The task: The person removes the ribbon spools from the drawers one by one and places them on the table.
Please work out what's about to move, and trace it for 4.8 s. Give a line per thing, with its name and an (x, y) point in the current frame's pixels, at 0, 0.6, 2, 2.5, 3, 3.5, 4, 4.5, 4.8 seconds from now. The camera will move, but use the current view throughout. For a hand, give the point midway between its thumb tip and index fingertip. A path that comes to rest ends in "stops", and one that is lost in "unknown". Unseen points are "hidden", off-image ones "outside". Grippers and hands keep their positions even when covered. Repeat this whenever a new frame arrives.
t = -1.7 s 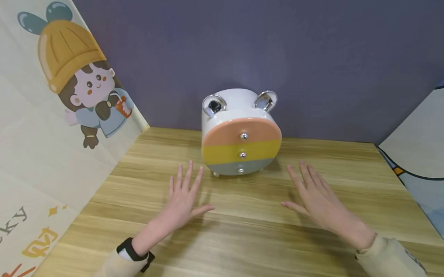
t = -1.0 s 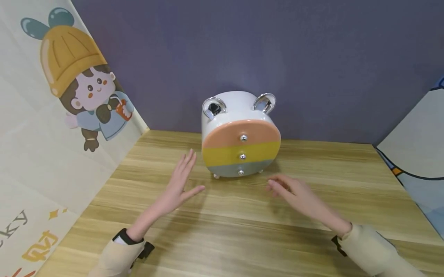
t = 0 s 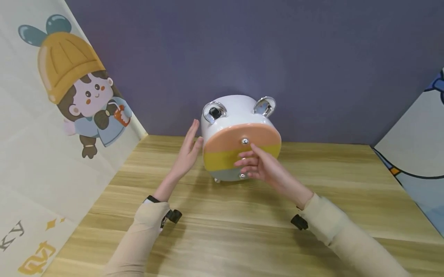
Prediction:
peach-orange drawer with silver knob: (243, 137) (242, 136) (243, 140) (244, 142) (246, 147) (248, 151) (248, 154) (250, 157) (251, 158)
right hand: (246, 151) (244, 141) (244, 143) (246, 147) (249, 153) (250, 160) (251, 168) (253, 173) (255, 174)

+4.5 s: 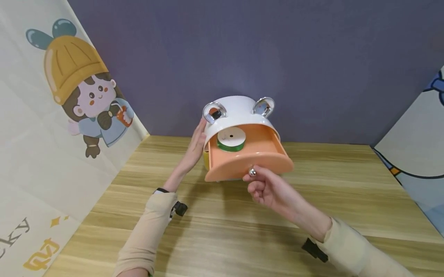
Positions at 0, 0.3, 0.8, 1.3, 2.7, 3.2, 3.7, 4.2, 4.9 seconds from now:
right hand: (251, 172) (253, 173) (255, 178) (256, 184) (253, 190) (252, 196) (256, 197) (256, 191) (259, 183)

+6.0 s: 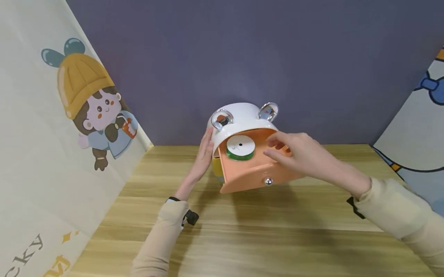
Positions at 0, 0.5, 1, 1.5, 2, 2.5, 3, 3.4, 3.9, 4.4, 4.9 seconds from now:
green ribbon spool: (241, 147) (237, 147) (237, 147) (238, 151) (242, 148) (255, 144) (291, 146) (320, 149) (337, 164) (331, 182) (324, 195)
right hand: (267, 149) (239, 146) (241, 149) (241, 154) (247, 153) (260, 147) (294, 149) (321, 150) (336, 167) (330, 185) (325, 199)

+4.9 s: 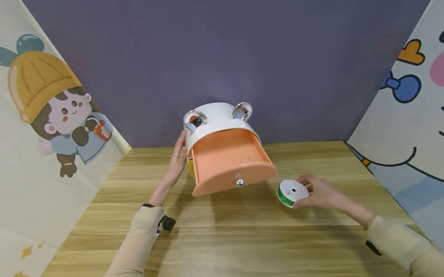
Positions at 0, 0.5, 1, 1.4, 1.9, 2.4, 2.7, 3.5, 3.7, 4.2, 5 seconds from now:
peach-orange drawer with silver knob: (231, 162) (231, 162) (231, 162) (231, 162) (231, 162) (231, 162) (231, 162) (231, 162) (230, 162) (230, 159) (226, 152)
green ribbon spool: (293, 193) (290, 199) (289, 200) (288, 201) (288, 201) (276, 203) stops
right hand: (298, 196) (296, 202) (295, 204) (295, 205) (294, 206) (283, 202) (264, 202) (242, 186) (240, 186) (237, 178) (232, 164)

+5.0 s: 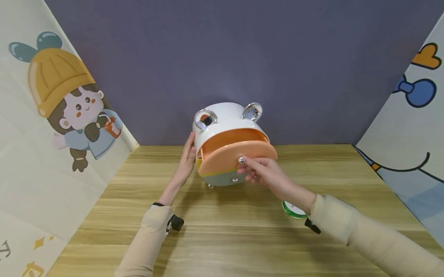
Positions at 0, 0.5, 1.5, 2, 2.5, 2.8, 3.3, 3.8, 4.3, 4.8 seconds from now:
peach-orange drawer with silver knob: (236, 152) (235, 147) (232, 142) stops
yellow drawer with silver knob: (200, 165) (200, 165) (200, 165) (200, 165) (200, 165) (228, 161) (228, 160) (231, 162) (235, 165) (237, 168)
right hand: (242, 163) (238, 156) (235, 148) (236, 148) (239, 168) (236, 170) (233, 167) (234, 168) (235, 173) (238, 179)

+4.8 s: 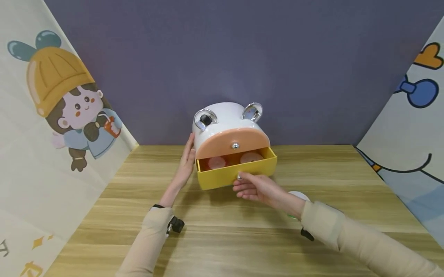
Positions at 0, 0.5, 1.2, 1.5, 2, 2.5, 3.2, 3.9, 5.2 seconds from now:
yellow drawer with silver knob: (237, 168) (237, 172) (240, 176) (241, 177) (242, 180) (242, 181) stops
pink ribbon spool: (216, 162) (216, 162) (216, 162) (216, 162) (216, 162) (216, 162) (216, 162) (216, 162) (207, 181)
right hand: (238, 180) (239, 186) (241, 196) (242, 198) (243, 205) (244, 207) (246, 210) (220, 177) (220, 181)

